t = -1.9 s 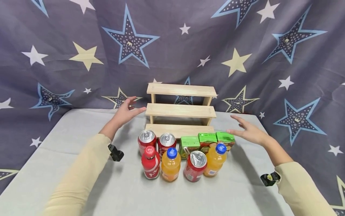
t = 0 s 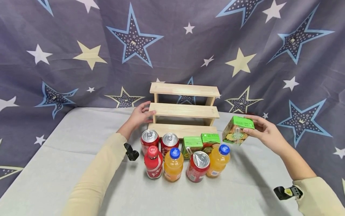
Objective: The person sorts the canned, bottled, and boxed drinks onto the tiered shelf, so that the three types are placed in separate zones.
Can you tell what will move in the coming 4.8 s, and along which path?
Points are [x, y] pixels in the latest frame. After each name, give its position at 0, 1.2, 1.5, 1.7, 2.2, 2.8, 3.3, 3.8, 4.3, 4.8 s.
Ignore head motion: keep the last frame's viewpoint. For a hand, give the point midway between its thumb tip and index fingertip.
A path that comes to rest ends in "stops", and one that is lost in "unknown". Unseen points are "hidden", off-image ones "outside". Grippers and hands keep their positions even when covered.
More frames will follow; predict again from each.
green pineapple juice box: [238, 131] [222, 98] [214, 90] [208, 88] [195, 80] [179, 77] [175, 78] [173, 79] [170, 79] [169, 78]
right hand: [240, 124] [223, 90] [215, 81] [209, 78] [195, 70] [179, 67] [175, 69] [174, 70] [171, 68] [171, 67]

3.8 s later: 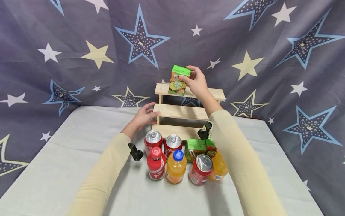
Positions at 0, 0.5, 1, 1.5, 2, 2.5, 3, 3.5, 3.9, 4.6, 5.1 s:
right hand: [180, 72] [177, 69] [177, 68] [182, 68] [193, 69] [200, 76] [202, 90] [205, 107] [212, 117] [216, 136] [212, 142]

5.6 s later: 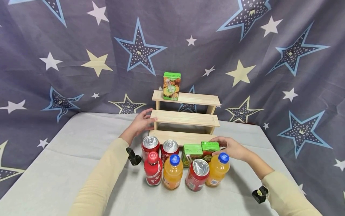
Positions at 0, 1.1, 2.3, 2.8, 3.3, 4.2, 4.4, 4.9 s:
green and red apple juice box: [210, 150] [217, 148] [231, 122] [229, 114] [225, 106] [212, 97] [209, 94] [204, 90]
right hand: [207, 148] [217, 141] [236, 113] [233, 104] [229, 95] [215, 85] [212, 83] [206, 79]

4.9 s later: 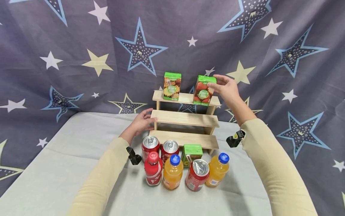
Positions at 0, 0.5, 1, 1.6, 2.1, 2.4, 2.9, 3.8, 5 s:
green and red apple juice box: [204, 91] [201, 89] [195, 89] [190, 89] stops
right hand: [207, 79] [203, 78] [197, 78] [192, 78] [191, 77] [191, 77] [195, 79] [195, 110] [193, 150]

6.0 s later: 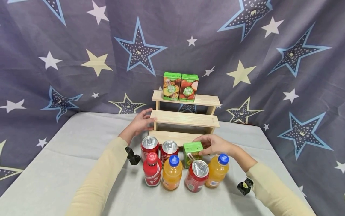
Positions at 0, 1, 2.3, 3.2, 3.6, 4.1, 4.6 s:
green drink box with yellow flowers and straw: [193, 153] [210, 145] [230, 120] [227, 104] [225, 99] [221, 96] [217, 93]
right hand: [192, 148] [212, 137] [235, 113] [232, 97] [230, 91] [227, 89] [222, 86]

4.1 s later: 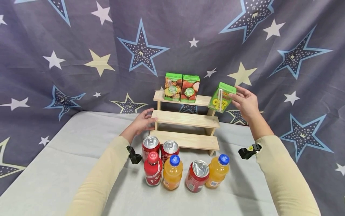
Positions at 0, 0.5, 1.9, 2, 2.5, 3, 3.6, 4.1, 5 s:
green drink box with yellow flowers and straw: [222, 97] [218, 94] [207, 91] stops
right hand: [228, 90] [223, 87] [211, 83] [211, 83] [211, 82] [211, 82] [214, 88] [215, 98] [211, 133]

